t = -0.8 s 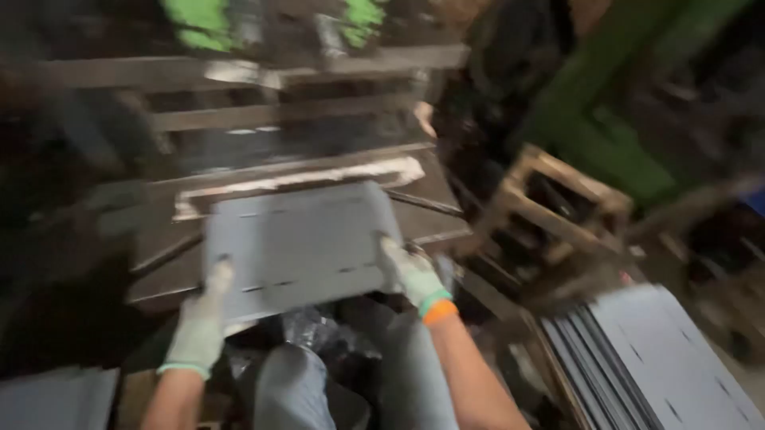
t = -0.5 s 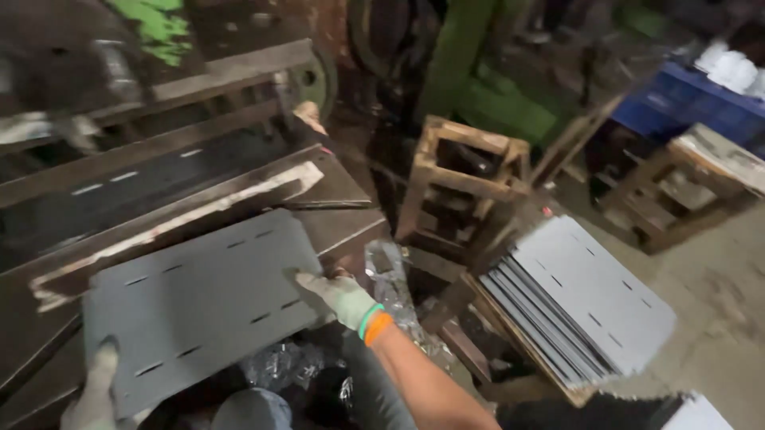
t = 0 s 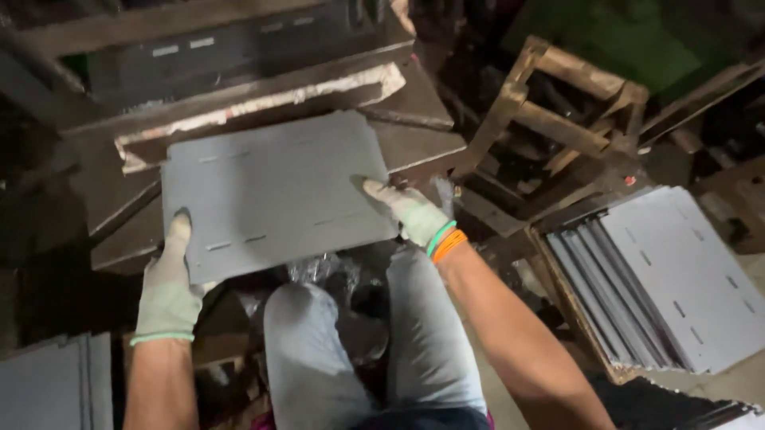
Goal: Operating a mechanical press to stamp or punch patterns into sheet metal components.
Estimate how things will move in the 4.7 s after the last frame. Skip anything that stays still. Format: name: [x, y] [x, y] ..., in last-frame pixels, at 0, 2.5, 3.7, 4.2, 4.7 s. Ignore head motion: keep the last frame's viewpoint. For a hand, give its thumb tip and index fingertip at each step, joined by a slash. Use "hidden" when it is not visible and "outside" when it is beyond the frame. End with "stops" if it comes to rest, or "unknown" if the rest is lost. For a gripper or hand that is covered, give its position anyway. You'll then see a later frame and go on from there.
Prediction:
bunch of slotted grey metal sheets: [275, 195] [633, 301] [686, 262] [667, 278] [708, 274]
left hand: [183, 215]/[196, 220] [601, 258]/[557, 262] [622, 213]/[594, 230] [423, 241]/[413, 249] [334, 305]/[326, 306]
right hand: [375, 195]/[367, 188] [718, 383]/[688, 374] outside [728, 224]/[722, 249] [748, 229]/outside

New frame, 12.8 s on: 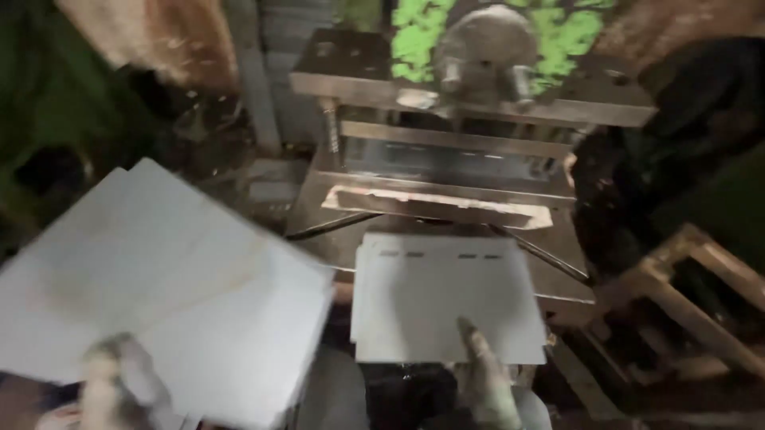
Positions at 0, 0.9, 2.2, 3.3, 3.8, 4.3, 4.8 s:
grey metal sheet: [447, 299] [440, 333] [370, 291] [458, 204] [451, 205] [457, 285] [440, 289]
grey metal sheet: hidden [450, 199] [444, 211] [407, 376] [412, 359] [400, 230] [453, 202]
right hand: [478, 331]/[471, 314] [459, 374]/[457, 355] [493, 268]/[534, 265] [489, 414]/[495, 396] [508, 329]/[487, 311] [476, 324]/[465, 310] [469, 338]/[469, 322]

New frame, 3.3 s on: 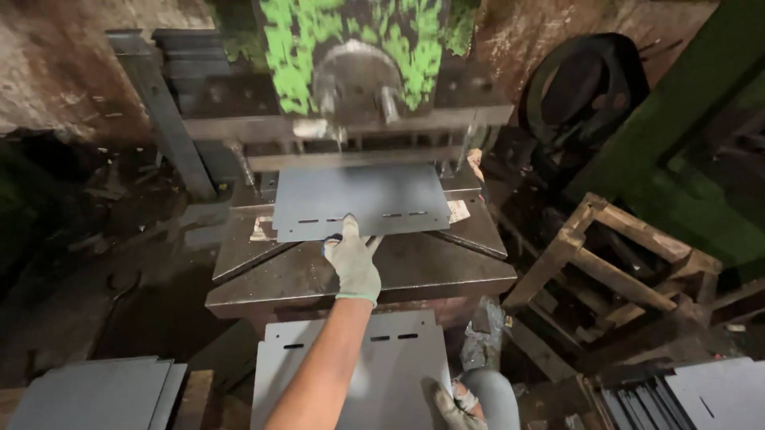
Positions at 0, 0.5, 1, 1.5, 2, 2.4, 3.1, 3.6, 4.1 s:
grey metal sheet: [361, 201] [355, 203] [376, 275] [368, 284] [369, 286] [369, 286] hidden hidden hidden
grey metal sheet: [356, 376] [342, 353] [314, 235] [361, 201] [367, 219] [381, 205] [372, 288] [386, 293] [377, 288]
grey metal sheet: [90, 400] [90, 400] [90, 400] [90, 400] [90, 400] [90, 400] [245, 301] [342, 238] [383, 220]
left hand: [349, 214]/[349, 220] [322, 326]/[315, 327] [279, 267]/[272, 279] [348, 223]/[347, 231] [357, 226]/[354, 232] [293, 287]/[306, 282] unknown
right hand: [437, 391]/[440, 374] [421, 303]/[407, 293] [398, 307]/[390, 297] [402, 324]/[401, 309] [410, 307]/[390, 299] [402, 223]/[396, 221] [405, 340]/[409, 322] [402, 329]/[391, 319] [399, 332]/[390, 329]

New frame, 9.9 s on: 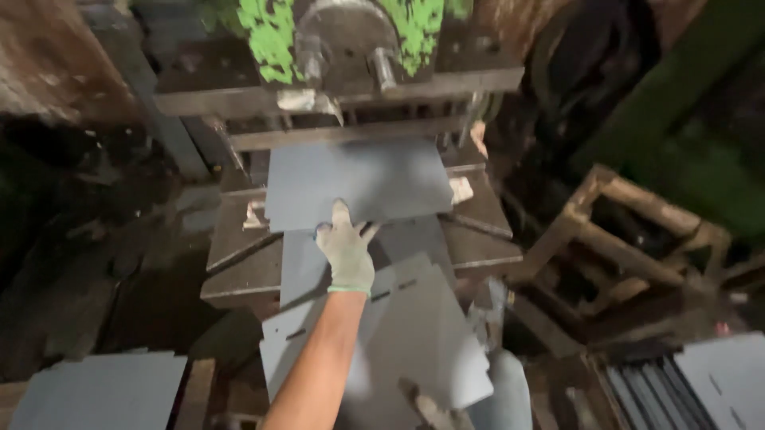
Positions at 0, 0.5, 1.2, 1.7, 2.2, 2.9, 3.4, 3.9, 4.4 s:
grey metal sheet: hidden [385, 356] [324, 233] [371, 188] [366, 204] [391, 274] [370, 291] [383, 270] [383, 270]
grey metal sheet: [356, 185] [365, 191] [387, 278] [371, 340] [355, 301] [327, 233] [355, 199] [367, 190] [371, 187]
left hand: [340, 202]/[341, 213] [358, 241]/[355, 247] [297, 259]/[293, 254] [351, 209]/[347, 217] [357, 227]/[353, 233] [296, 281]/[286, 266] [327, 224]/[329, 229] [347, 210]/[347, 219] [352, 201]/[350, 210]

